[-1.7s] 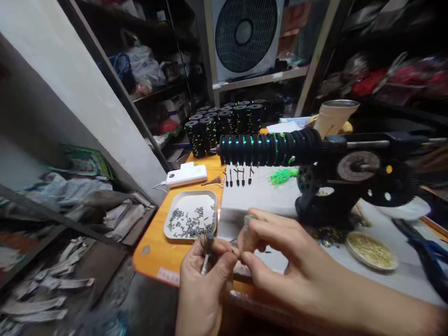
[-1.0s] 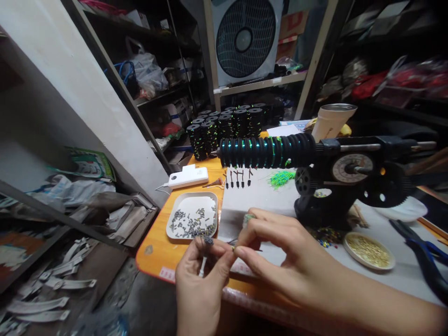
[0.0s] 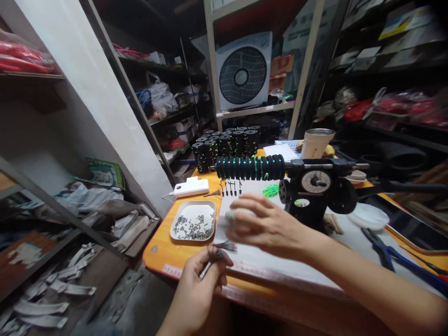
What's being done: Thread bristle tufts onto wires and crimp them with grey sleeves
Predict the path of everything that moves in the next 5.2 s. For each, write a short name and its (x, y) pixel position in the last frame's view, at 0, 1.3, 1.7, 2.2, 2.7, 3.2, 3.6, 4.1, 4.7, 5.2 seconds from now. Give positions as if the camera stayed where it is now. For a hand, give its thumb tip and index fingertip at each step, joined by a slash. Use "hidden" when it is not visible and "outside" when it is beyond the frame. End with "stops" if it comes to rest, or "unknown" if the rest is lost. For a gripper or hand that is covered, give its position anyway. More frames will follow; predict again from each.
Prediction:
bundle of grey-tipped wires: (216, 258) (215, 250) (207, 246) (210, 244) (209, 242) (205, 245) (197, 235) (210, 236) (212, 244) (215, 244)
dark bristle bundle with orange beads: (225, 245) (225, 245) (225, 245) (225, 245) (225, 245) (225, 245) (225, 245) (222, 232) (225, 248) (223, 247)
left hand: (226, 251)/(227, 265) (222, 250)/(223, 252) (214, 247)/(217, 260) (216, 245)/(221, 255) (215, 244)/(217, 250) (210, 245)/(212, 257) (202, 230)/(204, 234) (223, 233)/(223, 238) (225, 241)/(225, 247) (232, 242)/(223, 241)
right hand: (236, 227)/(230, 231) (225, 248)/(223, 256) (226, 236)/(226, 247) (222, 233)/(223, 245) (224, 251)/(213, 250) (224, 253)/(226, 260) (239, 227)/(243, 232) (230, 228)/(231, 235) (228, 229)/(226, 234) (228, 236)/(229, 245)

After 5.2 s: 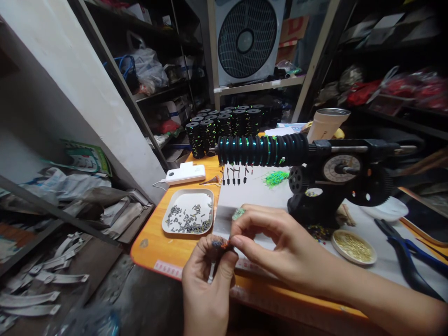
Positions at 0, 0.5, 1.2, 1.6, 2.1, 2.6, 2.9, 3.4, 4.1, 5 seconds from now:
bundle of grey-tipped wires: (216, 247) (202, 245) (196, 245) (201, 251) (198, 246) (203, 251) (202, 254) (197, 256) (198, 253) (203, 258)
dark bristle bundle with orange beads: (225, 245) (212, 248) (198, 246) (202, 254) (202, 248) (207, 253) (204, 257) (200, 260) (200, 257) (206, 261)
left hand: (239, 246)/(227, 243) (221, 246)/(217, 249) (212, 243)/(216, 260) (216, 249)/(216, 253) (213, 246)/(213, 248) (219, 248)/(215, 250) (220, 252)/(218, 254) (215, 253)/(213, 260) stops
right hand: (234, 238)/(235, 250) (234, 234)/(233, 242) (233, 277)/(227, 276) (237, 243)/(232, 252) (236, 249)/(236, 263) (230, 251)/(227, 258) (233, 252)/(231, 263) (236, 251)/(236, 263) (233, 254)/(234, 268) (235, 263)/(225, 263)

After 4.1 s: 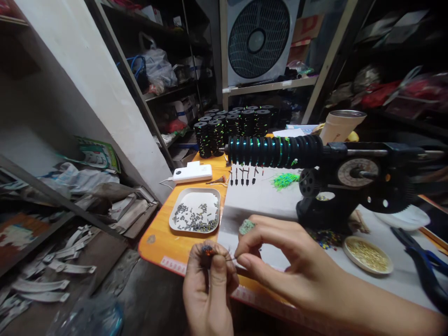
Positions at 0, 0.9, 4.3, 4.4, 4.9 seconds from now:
bundle of grey-tipped wires: (207, 251) (212, 256) (198, 244) (218, 239) (220, 226)
dark bristle bundle with orange beads: (211, 254) (217, 259) (217, 243) (222, 245) (229, 246)
left hand: (226, 251)/(223, 256) (227, 254)/(224, 259) (210, 238)/(211, 243) (213, 236)/(216, 244) (223, 223)/(223, 235)
right hand: (243, 254)/(244, 268) (245, 263)/(235, 262) (250, 238)/(247, 248) (249, 236)/(244, 244) (242, 249)/(245, 257)

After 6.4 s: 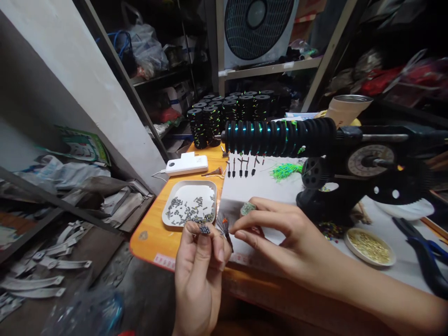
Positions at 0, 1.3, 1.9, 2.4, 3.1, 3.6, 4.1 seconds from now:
bundle of grey-tipped wires: (204, 231) (200, 225) (212, 233) (222, 239) (211, 241) (211, 242) (203, 249)
left hand: (204, 227)/(210, 244) (196, 227)/(198, 238) (217, 233)/(218, 245) (223, 241)/(222, 243) (218, 246)/(218, 255) (218, 245)/(215, 251) (211, 249)/(213, 267)
right hand: (238, 232)/(234, 240) (250, 231)/(246, 244) (245, 231)/(245, 245) (238, 235)/(231, 246) (241, 244)/(233, 255) (240, 253)/(233, 260) (244, 256)/(239, 264)

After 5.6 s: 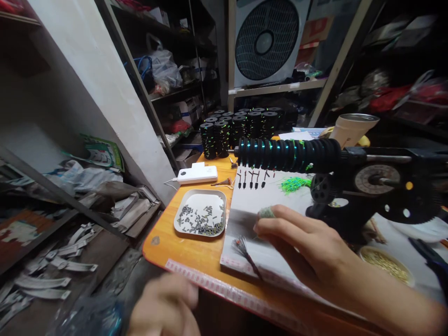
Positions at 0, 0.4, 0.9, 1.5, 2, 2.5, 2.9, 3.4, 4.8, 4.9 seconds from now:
bundle of grey-tipped wires: hidden hidden hidden (203, 214) (212, 246) (216, 248) (216, 248) (217, 248) (221, 240) (222, 243)
small black sleeve piece: hidden hidden hidden hidden (237, 256) (242, 263) (242, 262) (241, 262) (287, 241) (287, 241)
right hand: (267, 242)/(256, 252) (261, 243)/(254, 255) (261, 238)/(254, 247) (260, 240)/(259, 251) (267, 264)/(273, 280) (269, 274)/(272, 280) (268, 274)/(275, 283) (267, 275)/(268, 281) outside/(433, 220) outside

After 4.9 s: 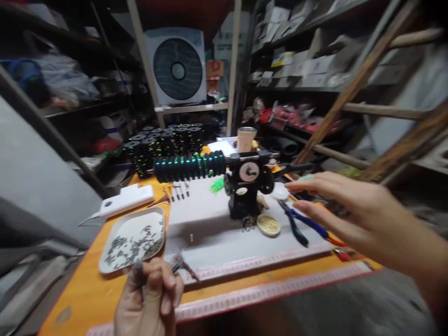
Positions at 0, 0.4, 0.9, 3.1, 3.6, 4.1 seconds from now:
bundle of grey-tipped wires: (138, 272) (149, 284) (164, 273) (161, 255) (190, 287) (180, 296)
blue and black pliers: (300, 222) (300, 222) (266, 293) hidden (296, 250) (315, 230)
left hand: (167, 265)/(162, 276) (184, 276)/(172, 280) (179, 266)/(167, 261) (192, 251)/(190, 233) (207, 271)/(207, 277) (196, 280)/(197, 282)
right hand: (298, 201)/(286, 194) (292, 228)/(297, 216) (277, 301)/(257, 265) unknown

